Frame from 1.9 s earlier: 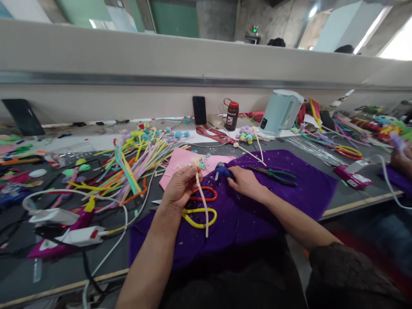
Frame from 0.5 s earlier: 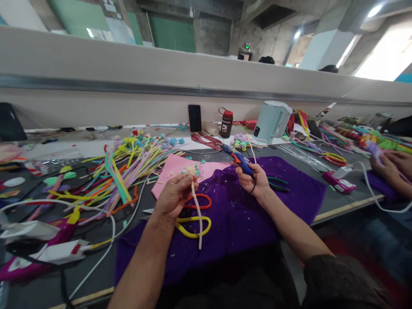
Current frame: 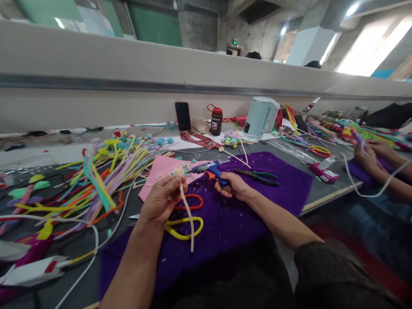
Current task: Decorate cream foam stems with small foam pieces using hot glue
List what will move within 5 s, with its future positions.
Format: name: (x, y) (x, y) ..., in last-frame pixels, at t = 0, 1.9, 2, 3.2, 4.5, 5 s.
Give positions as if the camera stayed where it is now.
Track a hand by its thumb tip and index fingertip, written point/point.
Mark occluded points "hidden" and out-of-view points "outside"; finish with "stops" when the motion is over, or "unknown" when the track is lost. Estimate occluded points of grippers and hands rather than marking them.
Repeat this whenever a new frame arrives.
cream foam stem with flower tip: (188, 210) (179, 218) (180, 214) (172, 210) (186, 209) (188, 210)
blue hot glue gun: (215, 170) (199, 179) stops
scissors with yellow and red handles: (171, 216) (171, 216) (171, 216) (182, 207) (210, 164) (214, 169)
left hand: (183, 180)/(185, 180) (166, 180)/(170, 180) (171, 180)/(174, 180) (158, 180)/(161, 180) (182, 181)/(180, 181) (183, 181)/(183, 182)

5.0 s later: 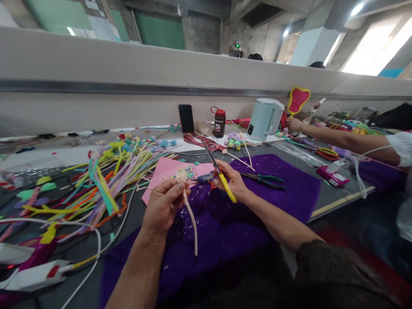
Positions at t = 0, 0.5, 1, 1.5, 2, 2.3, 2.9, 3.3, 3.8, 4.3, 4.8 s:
cream foam stem with flower tip: (192, 215) (190, 215) (180, 227) (191, 228) (192, 222) (195, 220) (198, 213) stops
scissors with yellow and red handles: (218, 172) (218, 177) (215, 180) (214, 184) (213, 183) (213, 186) (208, 195) stops
left hand: (186, 185)/(186, 185) (185, 183)/(187, 184) (170, 184)/(175, 185) (186, 185)/(191, 187) (185, 183)/(190, 185) (187, 184)/(190, 189) (193, 186)/(195, 188) (194, 186)/(196, 189) (195, 186)/(198, 184) stops
right hand: (213, 182)/(213, 162) (211, 187)/(210, 167) (209, 193)/(207, 173) (208, 197)/(205, 177) (208, 198)/(205, 178) (207, 200)/(204, 178) (204, 208)/(200, 181) (205, 207)/(202, 179) (205, 204)/(200, 181) (205, 204)/(198, 185) (205, 205)/(199, 186)

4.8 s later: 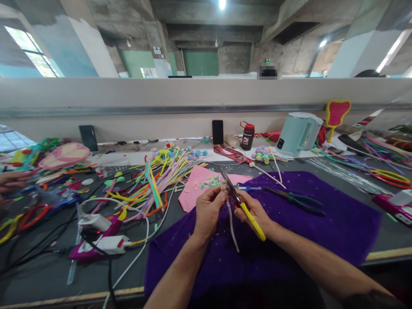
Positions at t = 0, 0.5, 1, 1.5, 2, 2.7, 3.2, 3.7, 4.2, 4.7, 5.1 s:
cream foam stem with flower tip: (230, 218) (230, 218) (229, 218) (229, 217) (232, 224) (239, 225) (241, 223) (232, 216) (227, 217) (230, 217) (231, 216)
scissors with yellow and red handles: (239, 201) (239, 201) (238, 201) (238, 201) (243, 193) (242, 192) (241, 193) (244, 192) (242, 197) (237, 200) (237, 200)
right hand: (235, 212)/(230, 193) (235, 213)/(229, 193) (233, 213)/(228, 194) (232, 213)/(229, 194) (235, 208)/(234, 190) (234, 205)/(231, 202) (234, 208)/(230, 203) (237, 201)/(235, 188) (236, 208)/(234, 187) stops

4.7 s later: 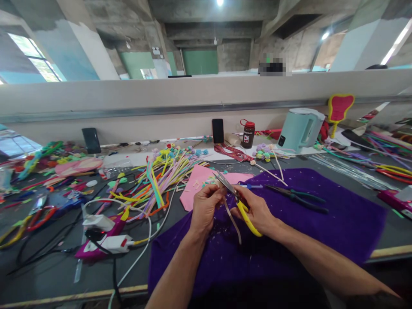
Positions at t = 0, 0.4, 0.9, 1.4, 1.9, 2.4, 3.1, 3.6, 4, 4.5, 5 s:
cream foam stem with flower tip: (230, 216) (231, 215) (231, 215) (228, 215) (228, 218) (225, 218) (224, 223) (222, 226) (221, 226) (240, 228) (243, 225)
scissors with yellow and red handles: (237, 199) (237, 198) (237, 199) (243, 194) (237, 198) (238, 197) (238, 197) (239, 199) (241, 199) (244, 196) (247, 193)
left hand: (225, 190)/(224, 192) (226, 191)/(225, 190) (227, 191)/(225, 190) (224, 189)/(224, 190) (223, 189)/(226, 192) (226, 191)/(225, 196) (225, 192)/(226, 195) (225, 193)/(226, 198) (225, 193)/(228, 197) (230, 196)/(231, 201) (232, 195)/(234, 201)

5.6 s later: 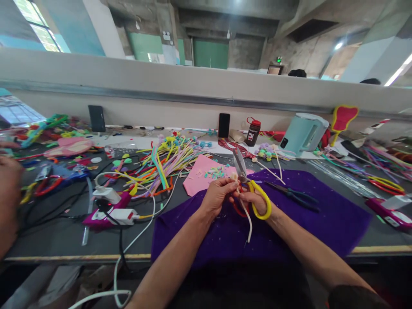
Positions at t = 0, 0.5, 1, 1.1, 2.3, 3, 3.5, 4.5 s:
cream foam stem with flower tip: (247, 213) (241, 211) (240, 203) (241, 204) (245, 205) (245, 206) (246, 208) (242, 202)
scissors with yellow and red handles: (247, 182) (251, 181) (247, 188) (246, 190) (244, 191) (244, 192) (243, 192) (247, 190)
left hand: (239, 184)/(240, 187) (238, 184)/(238, 187) (234, 179)/(233, 182) stops
right hand: (239, 196)/(235, 187) (243, 190)/(245, 174) (243, 197)/(246, 177) (243, 197)/(245, 177) (240, 199)/(243, 179) (240, 200)/(242, 180) (241, 200)/(243, 179) (244, 197)/(246, 178)

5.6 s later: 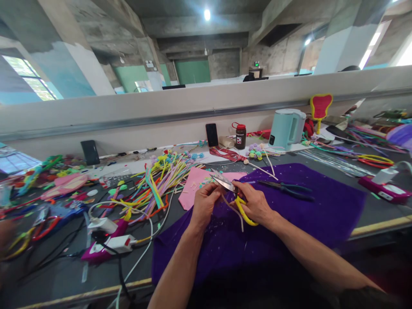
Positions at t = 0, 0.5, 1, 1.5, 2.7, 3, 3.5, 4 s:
cream foam stem with flower tip: (232, 208) (232, 208) (231, 212) (240, 218) (240, 217) (242, 218) (239, 219) (232, 218)
right hand: (233, 203)/(233, 184) (235, 203)/(232, 184) (235, 198)/(234, 183) (231, 203)/(231, 189) (233, 201)/(231, 197) (235, 203)/(232, 203) (235, 198)/(230, 191) (233, 199)/(233, 187)

